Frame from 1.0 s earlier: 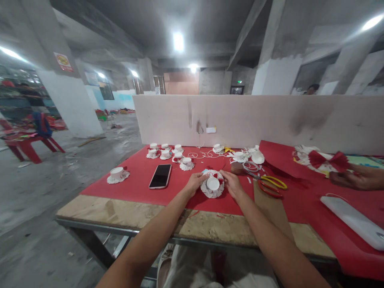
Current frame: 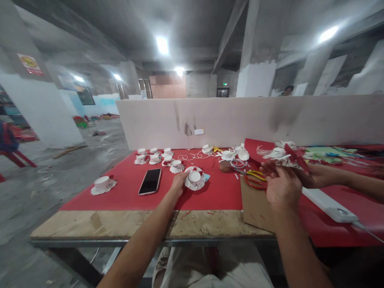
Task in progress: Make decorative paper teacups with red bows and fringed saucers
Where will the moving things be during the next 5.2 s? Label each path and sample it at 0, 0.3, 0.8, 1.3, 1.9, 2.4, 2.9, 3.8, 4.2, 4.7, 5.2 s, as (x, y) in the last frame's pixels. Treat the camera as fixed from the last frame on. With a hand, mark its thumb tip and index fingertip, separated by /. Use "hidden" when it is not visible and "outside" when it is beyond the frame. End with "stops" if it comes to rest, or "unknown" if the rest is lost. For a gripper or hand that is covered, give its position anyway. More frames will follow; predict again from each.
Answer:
white fringed paper teacup with small red bow: (194, 178) (195, 178) (194, 177) (195, 181) (196, 188) stops
white fringed paper teacup with large pleated red bow: (284, 158) (279, 157) (210, 172) (197, 181) (203, 178) (203, 179) (203, 179) (203, 183) (201, 181) (202, 177) (214, 172)
left hand: (191, 171)/(191, 172) (191, 171)/(192, 172) (190, 171)/(192, 172) (191, 170)/(190, 171) (199, 177)/(200, 175) (197, 177)/(196, 172) (198, 176)/(197, 172) (199, 178)/(200, 177) (198, 177)/(197, 177) (197, 173)/(197, 174) (197, 173)/(199, 172)
right hand: (276, 165)/(277, 165) (268, 167)/(269, 165) (217, 180)/(213, 177) (209, 185)/(203, 179) (213, 183)/(209, 176) (216, 174)/(210, 175) (211, 179)/(210, 175) (214, 177)/(212, 172) (215, 177)/(210, 173) (211, 180)/(211, 176) (223, 173)/(223, 170)

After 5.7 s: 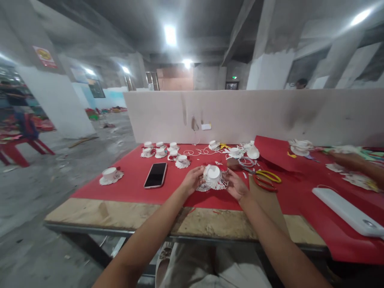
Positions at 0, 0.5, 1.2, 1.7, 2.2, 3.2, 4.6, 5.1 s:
white fringed paper teacup with large pleated red bow: (213, 174) (206, 171) (211, 171) (213, 172) (215, 172) (214, 173) (201, 162) (207, 167)
left hand: (205, 170)/(207, 169) (200, 168)/(198, 166) (204, 171)/(200, 170) (205, 172)/(201, 172) (206, 173)/(204, 171) (207, 175)/(209, 171) (196, 167)/(193, 163) (201, 170)/(199, 165)
right hand: (222, 175)/(224, 170) (223, 172)/(218, 170) (220, 176)/(218, 170) (220, 175)/(220, 171) (222, 173)/(222, 169) (221, 175)/(222, 172) (239, 165)/(237, 166) (225, 172)/(224, 168)

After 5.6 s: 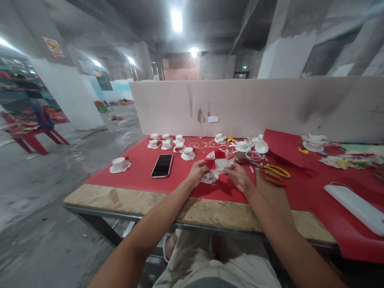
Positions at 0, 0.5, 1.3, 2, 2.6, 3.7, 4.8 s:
white fringed paper teacup with large pleated red bow: (219, 162) (222, 166) (222, 165) (222, 166) (224, 169) (220, 158) (218, 133)
right hand: (225, 170)/(225, 164) (231, 165)/(232, 162) (231, 166)/(231, 160) (230, 167)/(231, 160) (234, 163)/(235, 164) (229, 149)/(227, 152) (225, 122)/(224, 128)

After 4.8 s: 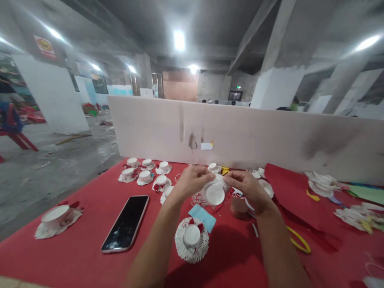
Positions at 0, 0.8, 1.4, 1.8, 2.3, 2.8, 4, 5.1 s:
white fringed paper teacup with large pleated red bow: (214, 193) (226, 201) (227, 201) (226, 200) (230, 210) (230, 204) (233, 204) (230, 195)
left hand: (215, 175)/(210, 182) (223, 178)/(217, 186) (222, 179)/(218, 183) (221, 178)/(216, 183) (226, 181)/(220, 187) (228, 175)/(224, 177) (230, 175)/(228, 172) (228, 181)/(224, 184)
right hand: (225, 177)/(224, 184) (233, 184)/(233, 190) (229, 181)/(225, 185) (227, 180)/(225, 186) (228, 184)/(228, 184) (235, 177)/(233, 180) (232, 175)/(230, 172) (235, 185)/(229, 181)

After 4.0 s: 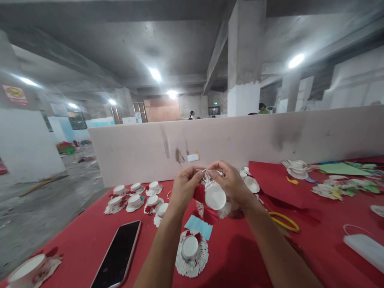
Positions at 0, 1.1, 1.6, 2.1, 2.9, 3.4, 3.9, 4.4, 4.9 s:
white fringed paper teacup with large pleated red bow: (215, 196) (210, 188) (206, 191) (205, 187) (208, 190) (206, 182) (205, 186) (204, 199) (208, 198)
left hand: (207, 171)/(208, 171) (205, 176)/(205, 181) (205, 179)/(202, 188) (201, 174)/(201, 182) (205, 175)/(205, 182) (204, 171)/(204, 175) (205, 174)/(204, 176) (204, 174)/(202, 172) (209, 178)/(205, 182)
right hand: (209, 171)/(209, 170) (211, 178)/(208, 178) (213, 179)/(209, 179) (212, 176)/(208, 174) (214, 176)/(211, 167) (214, 175)/(212, 169) (212, 177)/(211, 172) (210, 178)/(208, 173) (212, 172)/(210, 166)

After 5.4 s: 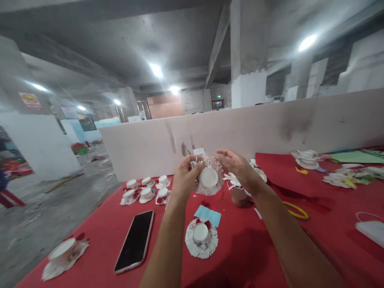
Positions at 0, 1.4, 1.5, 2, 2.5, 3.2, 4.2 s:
white fringed paper teacup with large pleated red bow: (209, 177) (213, 186) (212, 184) (210, 183) (211, 181) (214, 180) (220, 176)
left hand: (207, 163)/(205, 163) (208, 170)/(207, 171) (207, 169)/(206, 173) (205, 168)/(202, 170) (201, 167)/(198, 172) (205, 165)/(201, 171) unknown
right hand: (216, 160)/(215, 154) (214, 172)/(215, 172) (216, 171)/(216, 170) (216, 170)/(215, 174) (219, 170)/(218, 172) (219, 165)/(220, 167) (221, 161)/(225, 166)

